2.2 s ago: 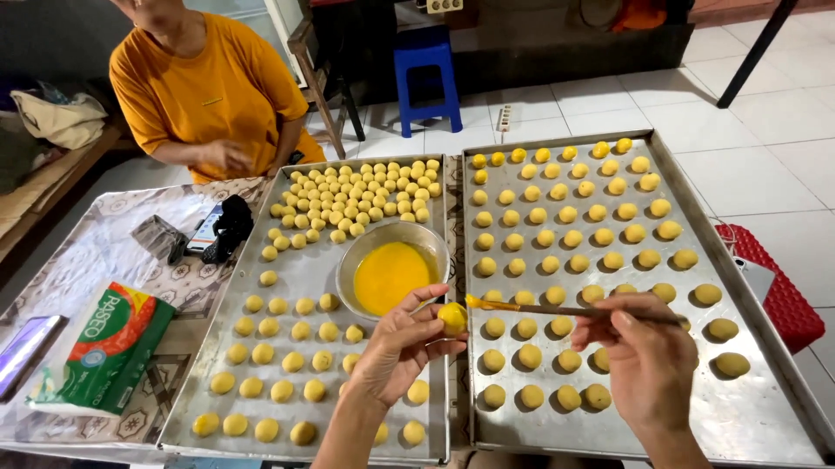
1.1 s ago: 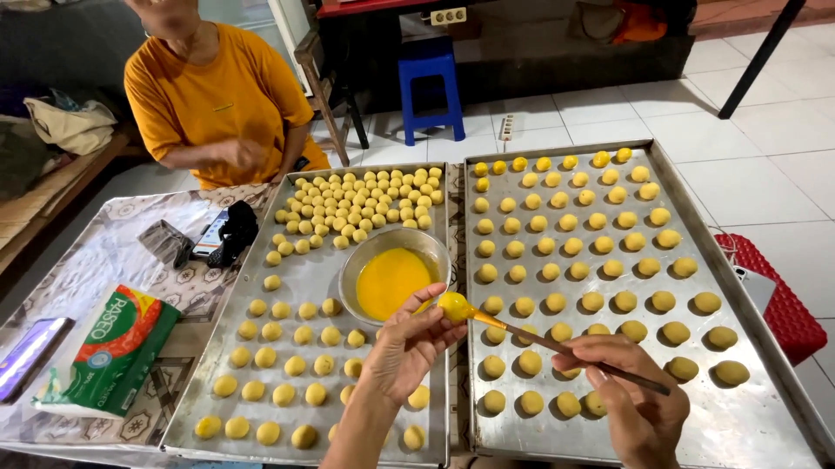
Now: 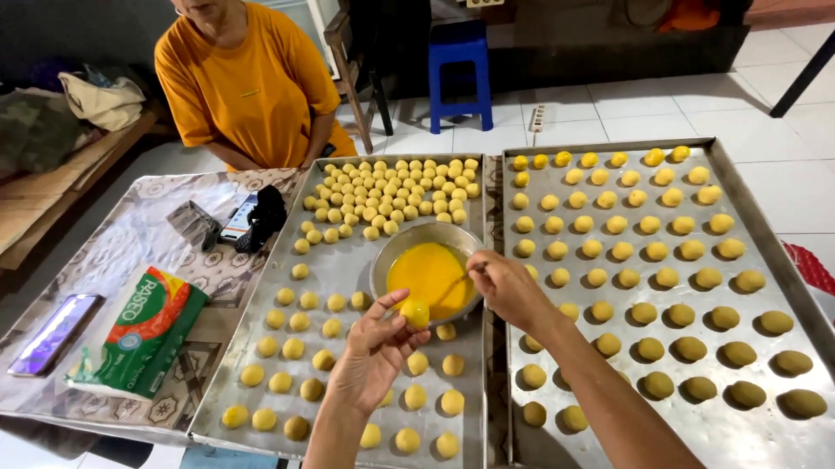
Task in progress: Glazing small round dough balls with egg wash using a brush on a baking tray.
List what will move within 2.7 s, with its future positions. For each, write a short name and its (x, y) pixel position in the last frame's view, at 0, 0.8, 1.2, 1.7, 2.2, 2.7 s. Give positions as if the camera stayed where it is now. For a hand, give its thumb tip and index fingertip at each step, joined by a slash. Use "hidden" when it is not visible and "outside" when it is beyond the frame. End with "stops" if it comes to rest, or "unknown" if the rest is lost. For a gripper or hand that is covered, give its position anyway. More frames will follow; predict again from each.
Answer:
thin wooden-handled brush: (457, 283) (483, 239) (518, 253) (529, 297) (532, 305) (543, 315)
small yellow dough ball: (415, 313) (424, 316) (428, 313) (436, 302) (436, 300) (442, 305)
left hand: (405, 320)/(402, 293) (415, 322)/(413, 296) (419, 321)/(415, 295) (426, 309)/(424, 287) stops
right hand: (475, 268)/(473, 280) (490, 243)/(492, 251) (536, 251)/(527, 251) (562, 301)/(544, 298) (558, 315)/(538, 308) (574, 326)/(554, 319)

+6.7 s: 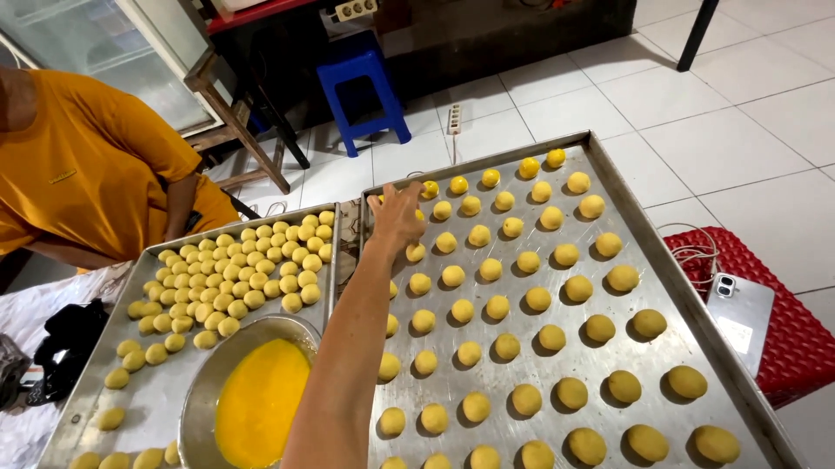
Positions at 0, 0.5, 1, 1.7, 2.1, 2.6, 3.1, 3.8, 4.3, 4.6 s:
thin wooden-handled brush: hidden hidden hidden (259, 418) (286, 411) (341, 384) (320, 411) (326, 425) (343, 429) (350, 429)
small yellow dough ball: (441, 210) (440, 209) (403, 201) outside outside outside outside outside outside outside
left hand: (412, 226)/(423, 195) (436, 222)/(444, 199) (423, 220)/(413, 192) outside/(195, 451) outside/(219, 463) outside/(217, 457) (244, 461)/(249, 425) (221, 467)/(230, 426) outside/(240, 426) (221, 451)/(231, 421)

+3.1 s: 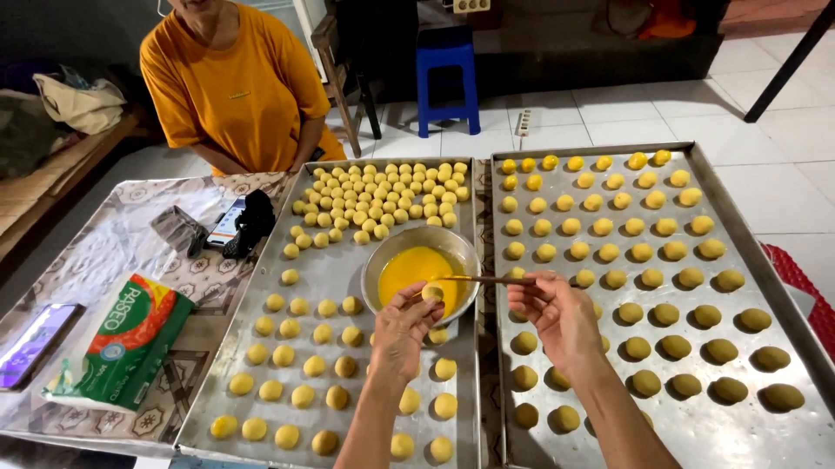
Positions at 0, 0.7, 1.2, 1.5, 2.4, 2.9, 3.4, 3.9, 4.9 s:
thin wooden-handled brush: (493, 279) (515, 278) (528, 282) (530, 285) (546, 289) (537, 301) (539, 304) (531, 297) (508, 266)
small yellow dough ball: (432, 293) (428, 289) (437, 287) (434, 278) (447, 289) (447, 283) (447, 282) (426, 280) (419, 287)
left hand: (433, 302)/(425, 286) (426, 297)/(422, 278) (428, 297)/(431, 279) (428, 286)/(428, 273) (444, 300)/(439, 277) (439, 290)/(437, 278) (438, 289)/(437, 277) (422, 288)/(414, 275) (410, 288)/(412, 280)
right hand: (542, 280)/(527, 278) (549, 278)/(535, 274) (567, 281)/(552, 278) (567, 289)/(553, 284) (583, 292)/(567, 288) (570, 310)/(556, 302) (571, 314)/(559, 307) (555, 305)/(543, 299) (533, 262)/(522, 263)

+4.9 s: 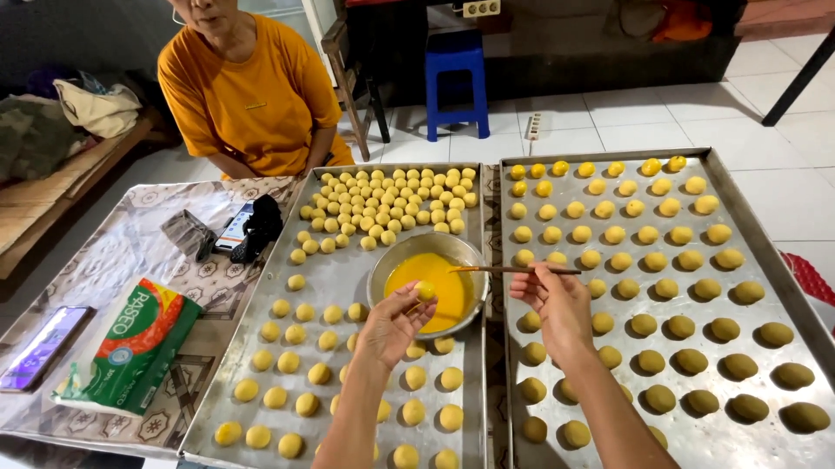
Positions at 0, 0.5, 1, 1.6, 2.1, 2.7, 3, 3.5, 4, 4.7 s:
thin wooden-handled brush: (514, 270) (511, 272) (521, 273) (517, 271) (513, 279) (519, 295) (505, 302) (500, 304) (493, 304) (501, 308)
small yellow dough ball: (424, 290) (431, 285) (433, 290) (432, 290) (429, 288) (441, 280) (443, 277) stops
left hand: (414, 291)/(417, 283) (419, 284)/(422, 278) (424, 289)/(425, 275) (424, 287)/(425, 271) (420, 286)/(423, 269) (438, 290)/(435, 272) (439, 287)/(435, 271) (437, 284)/(433, 267) (430, 279)/(428, 260) (435, 284)/(431, 260)
right hand: (540, 266)/(528, 267) (544, 271)/(531, 270) (553, 268)/(540, 268) (549, 263)/(537, 263) (547, 271)/(535, 272) (539, 309)/(522, 300) (521, 318)/(503, 312) (516, 322)/(496, 312) (519, 325)/(501, 318) (523, 330)/(505, 325)

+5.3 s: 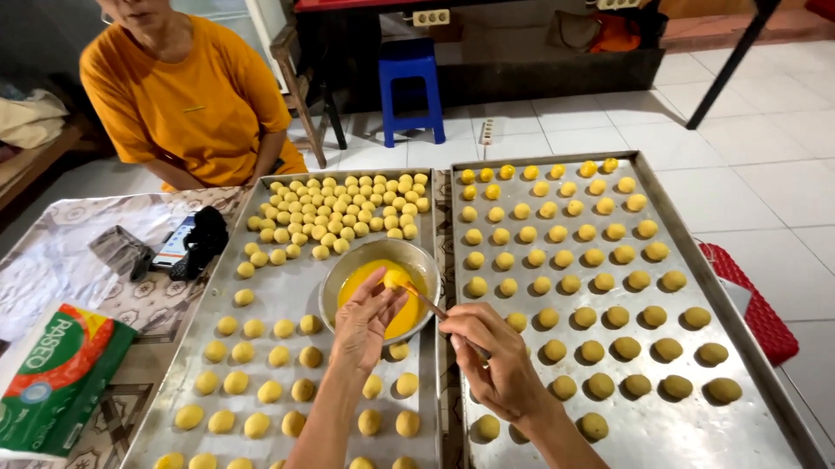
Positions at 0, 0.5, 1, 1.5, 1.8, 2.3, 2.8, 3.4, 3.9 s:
thin wooden-handled brush: (444, 317) (431, 320) (442, 324) (455, 322) (458, 325) (450, 326) (451, 332) (445, 337) (469, 329)
right hand: (458, 336)/(443, 330) (446, 343)/(432, 339) (457, 348)/(443, 342) (468, 342)/(454, 335) (472, 343)/(459, 332) (465, 352)/(449, 333) (470, 362)/(454, 344) (461, 367)/(447, 351) (491, 349)/(472, 338)

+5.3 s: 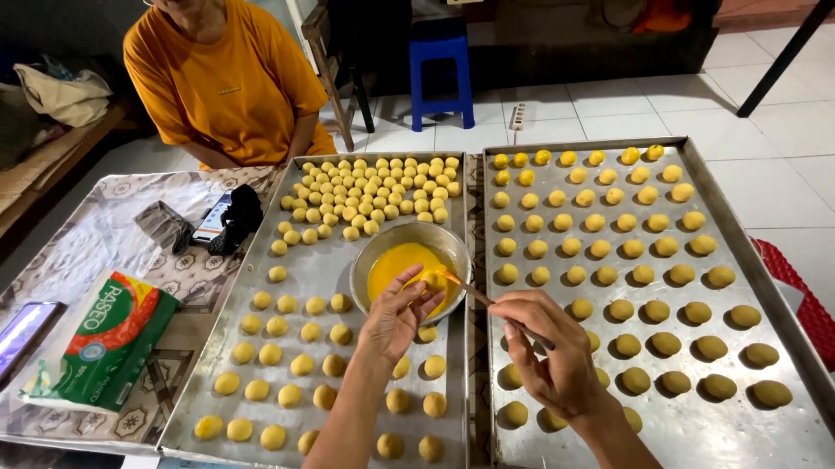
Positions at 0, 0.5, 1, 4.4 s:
thin wooden-handled brush: (496, 307) (486, 313) (464, 323) hidden
small yellow dough ball: (434, 276) (437, 276) (438, 276) (538, 176)
left hand: (425, 287)/(419, 268) (418, 278)/(426, 271) (413, 276)/(426, 269) (533, 185)/(544, 173)
right hand: (509, 328)/(492, 314) (498, 337)/(484, 321) (478, 352)/(466, 340) unknown

